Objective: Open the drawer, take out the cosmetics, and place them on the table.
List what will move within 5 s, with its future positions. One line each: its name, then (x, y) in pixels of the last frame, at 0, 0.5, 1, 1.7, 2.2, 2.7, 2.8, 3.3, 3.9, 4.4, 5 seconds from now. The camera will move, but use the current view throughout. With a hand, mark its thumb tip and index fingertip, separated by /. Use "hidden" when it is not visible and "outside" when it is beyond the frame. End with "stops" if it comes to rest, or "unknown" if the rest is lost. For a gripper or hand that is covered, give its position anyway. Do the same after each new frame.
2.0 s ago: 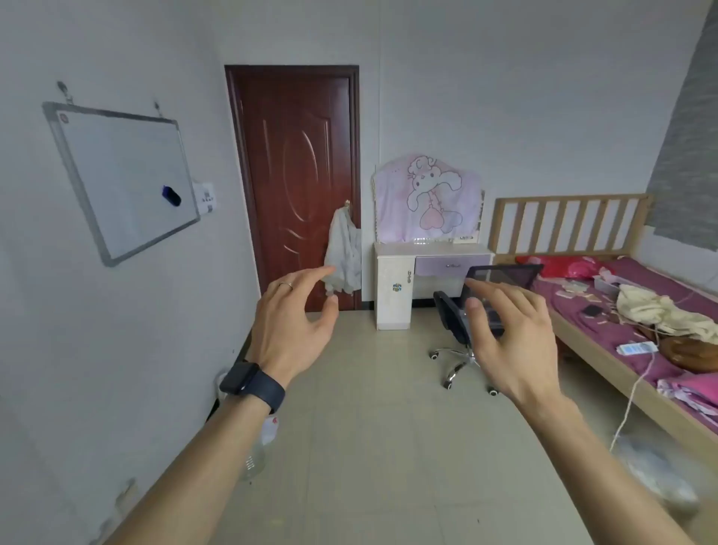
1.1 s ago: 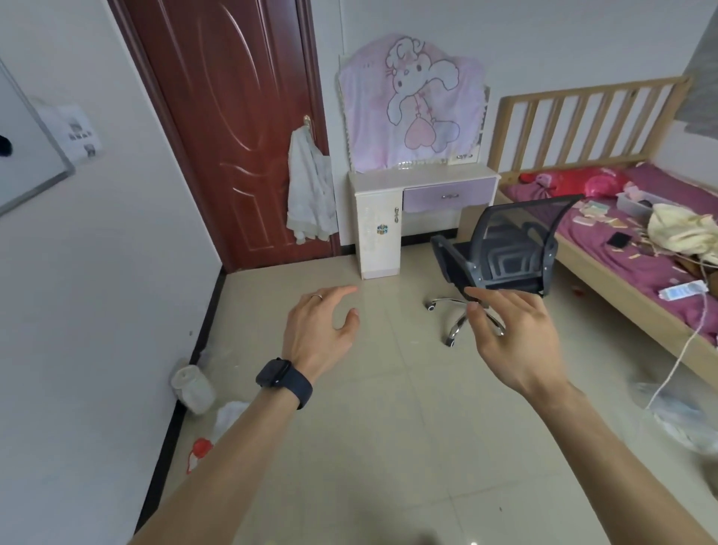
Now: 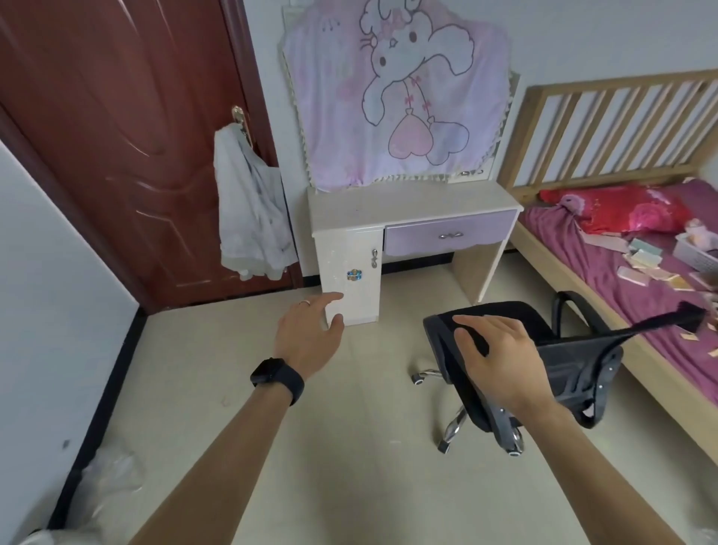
lilac-fronted drawer: (450, 234) (450, 234) (450, 234) (450, 234) (460, 229) (458, 246) (458, 249) (458, 253) (460, 261) (456, 264) (455, 267)
mauve rectangular makeup case: hidden hidden hidden hidden hidden (416, 226) (416, 226) hidden hidden (408, 206) (406, 208)
left hand: (336, 315)/(339, 294) (350, 234)/(353, 223) (375, 201)/(378, 194) (415, 199)/(418, 197) (416, 217)/(419, 213) (415, 219)/(420, 211) (415, 220)/(420, 210) (413, 241)/(425, 243) (422, 244)/(433, 240) (404, 206)/(409, 199) (403, 209)/(408, 202)
right hand: (463, 335)/(458, 321) (433, 241)/(430, 239) (433, 213)/(431, 214) (445, 210)/(448, 221) (440, 212)/(443, 231) (448, 226)/(454, 245) (443, 228)/(459, 247) (437, 242)/(446, 244) (440, 252)/(449, 252) stops

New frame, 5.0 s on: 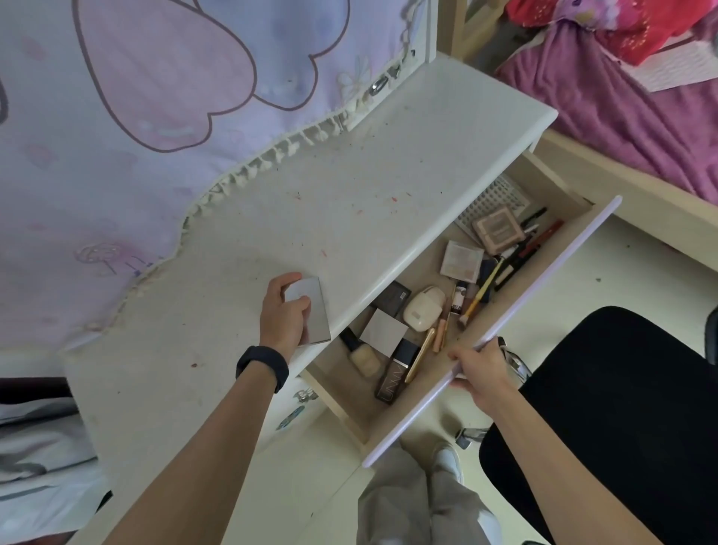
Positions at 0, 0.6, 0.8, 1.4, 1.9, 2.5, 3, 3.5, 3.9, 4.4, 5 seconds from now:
lilac-fronted drawer: (466, 315) (479, 301) stops
mauve rectangular makeup case: (307, 310) (307, 314) (299, 322) (227, 342) (142, 347) (106, 338) (121, 347) (114, 328) (114, 327) (105, 334) (105, 334)
pale square compact: (384, 333) (384, 333) (367, 333) (356, 347) (169, 328) (122, 312) (137, 314) (137, 295) (146, 293) stops
left hand: (301, 304)/(300, 277) (302, 304)/(299, 279) (297, 308)/(292, 286) (249, 351)/(229, 320) (150, 362)/(136, 321) (108, 356)/(111, 311) (126, 364)/(115, 335) (122, 347)/(107, 318) (122, 348)/(105, 318) (121, 366)/(119, 331) (389, 402)/(398, 370)
right hand: (448, 357)/(463, 340) (418, 350)/(448, 314) (376, 354)/(383, 315) (379, 369)/(373, 341) (207, 346)/(185, 298) (162, 311)/(125, 295) (163, 330)/(145, 311) (148, 309)/(133, 293) (156, 309)/(147, 290) (178, 330)/(155, 300) (437, 401)/(430, 376)

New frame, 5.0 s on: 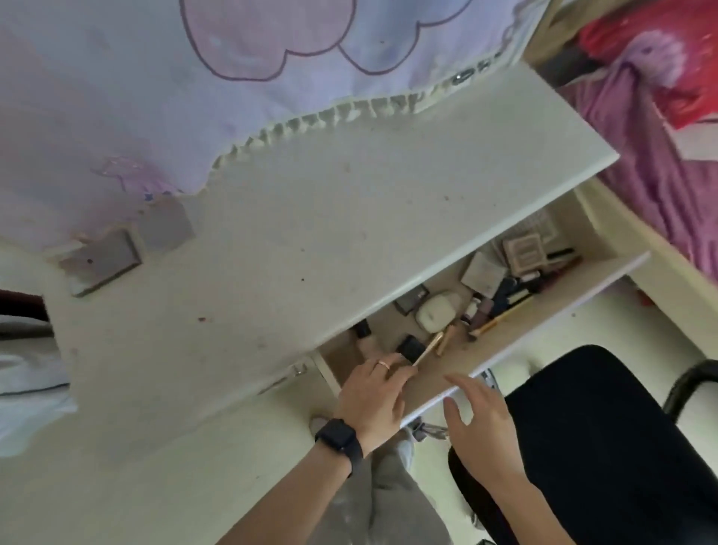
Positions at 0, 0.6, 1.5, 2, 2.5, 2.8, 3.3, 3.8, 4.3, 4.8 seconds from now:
square foundation bottle with black cap: (411, 349) (414, 351) (367, 305) (216, 158) (222, 152) (227, 151) (219, 147) stops
white oval bottle with clear cap: (439, 311) (439, 311) (451, 314) (335, 227) (286, 205) (252, 192) (243, 185) stops
left hand: (399, 398)/(414, 368) (414, 359)/(402, 334) (367, 288)/(358, 280) (231, 148)/(205, 142) (238, 173)/(227, 156) (236, 178)/(229, 159) (230, 176)/(225, 163) (206, 194)/(204, 166) (372, 335)/(382, 322) (390, 366)/(374, 331)
right hand: (446, 406)/(443, 381) (458, 332)/(462, 323) (438, 320)/(455, 305) (325, 238)/(335, 214) (286, 224)/(279, 195) (262, 209)/(253, 182) (254, 200)/(250, 178) (271, 216)/(278, 178) (429, 368)/(425, 358) (442, 369)/(445, 378)

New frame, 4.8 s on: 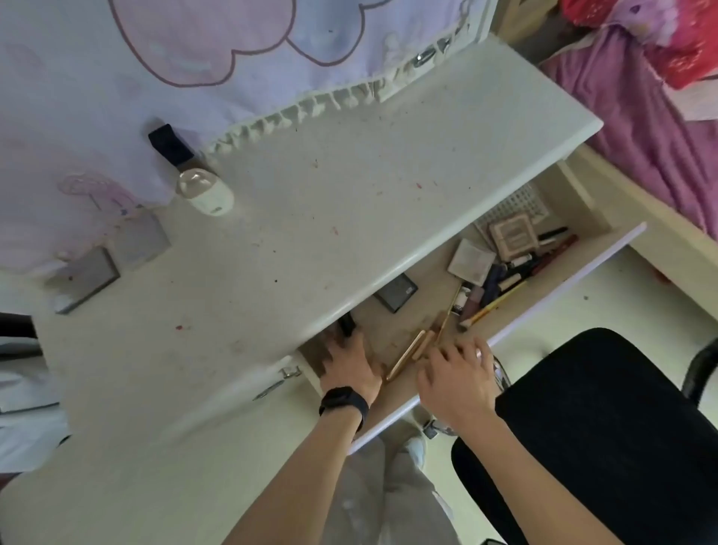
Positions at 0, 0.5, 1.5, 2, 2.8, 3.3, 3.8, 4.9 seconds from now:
beige foundation bottle with round black cap: (349, 329) (361, 347) (376, 360) (320, 346) (105, 346) (27, 360) (3, 357) (227, 220)
dark-framed eyeshadow palette: (396, 292) (392, 293) (427, 323) (400, 329) (213, 311) (111, 320) (85, 335) (85, 337)
left hand: (376, 363)/(359, 328) (363, 378)/(369, 356) (389, 364)/(375, 356) (320, 328)/(320, 321) (100, 335)/(104, 333) (21, 348)/(25, 348) (3, 344)/(3, 344) (202, 214)/(195, 193)
right hand: (427, 363)/(434, 372) (391, 310)/(406, 281) (426, 325)/(424, 327) (399, 345)/(394, 333) (222, 318)/(218, 278) (113, 311)/(127, 303) (83, 331)/(121, 336) (213, 242)/(226, 219)

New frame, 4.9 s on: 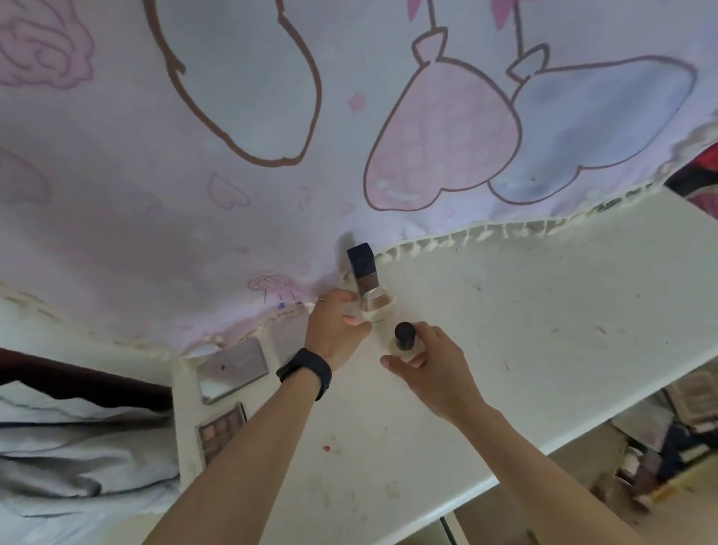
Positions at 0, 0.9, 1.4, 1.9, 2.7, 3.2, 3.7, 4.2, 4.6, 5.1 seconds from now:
clear square eyeshadow palette: (644, 423) (644, 423) (644, 423) (653, 421) (690, 460) (540, 456) (298, 449) (318, 395) stops
peach makeup palette: (696, 397) (696, 397) (696, 397) (694, 395) outside (624, 454) (415, 448) (383, 436) (295, 497) (241, 516)
left hand: (368, 325)/(362, 303) (373, 372)/(368, 345) outside (651, 455)/(650, 413) outside/(688, 459) (570, 498)/(535, 427) (312, 474)/(283, 419) (323, 414)/(307, 374) (209, 487)/(194, 456) (206, 514)/(187, 485)
right hand: (382, 360)/(396, 337) (432, 398)/(453, 361) outside outside outside (688, 461)/(632, 462) (423, 461)/(417, 454) (386, 439)/(385, 443) (300, 495)/(291, 516) (247, 501)/(279, 489)

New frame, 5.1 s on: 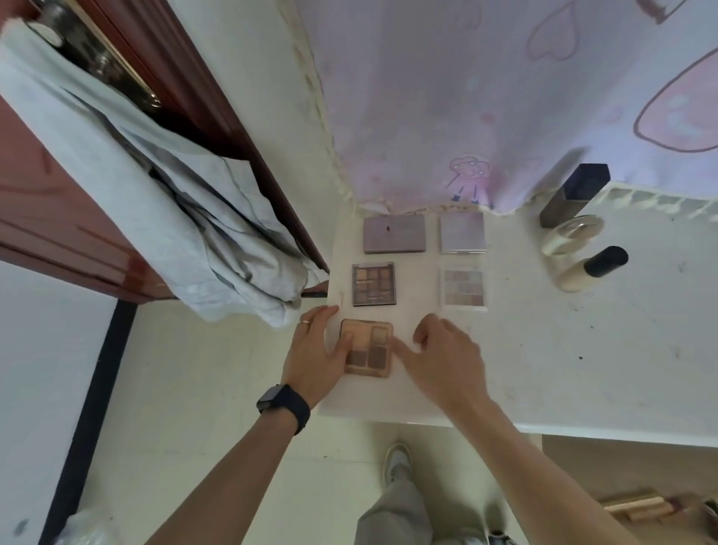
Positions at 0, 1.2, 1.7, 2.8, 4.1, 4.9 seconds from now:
gold and peach cosmetic tubes: (639, 506) (639, 506) (659, 510) (674, 500) (637, 437) (551, 391)
small pink blush compact: outside outside outside outside outside (573, 422)
left hand: (347, 331)/(336, 304) (528, 413)/(557, 380) (652, 510)/(649, 485) (691, 516)/(675, 523) (666, 448)/(658, 433) (572, 384)/(561, 371)
right hand: (391, 337)/(417, 342) (594, 459)/(593, 424) outside outside outside (564, 377)/(551, 381)

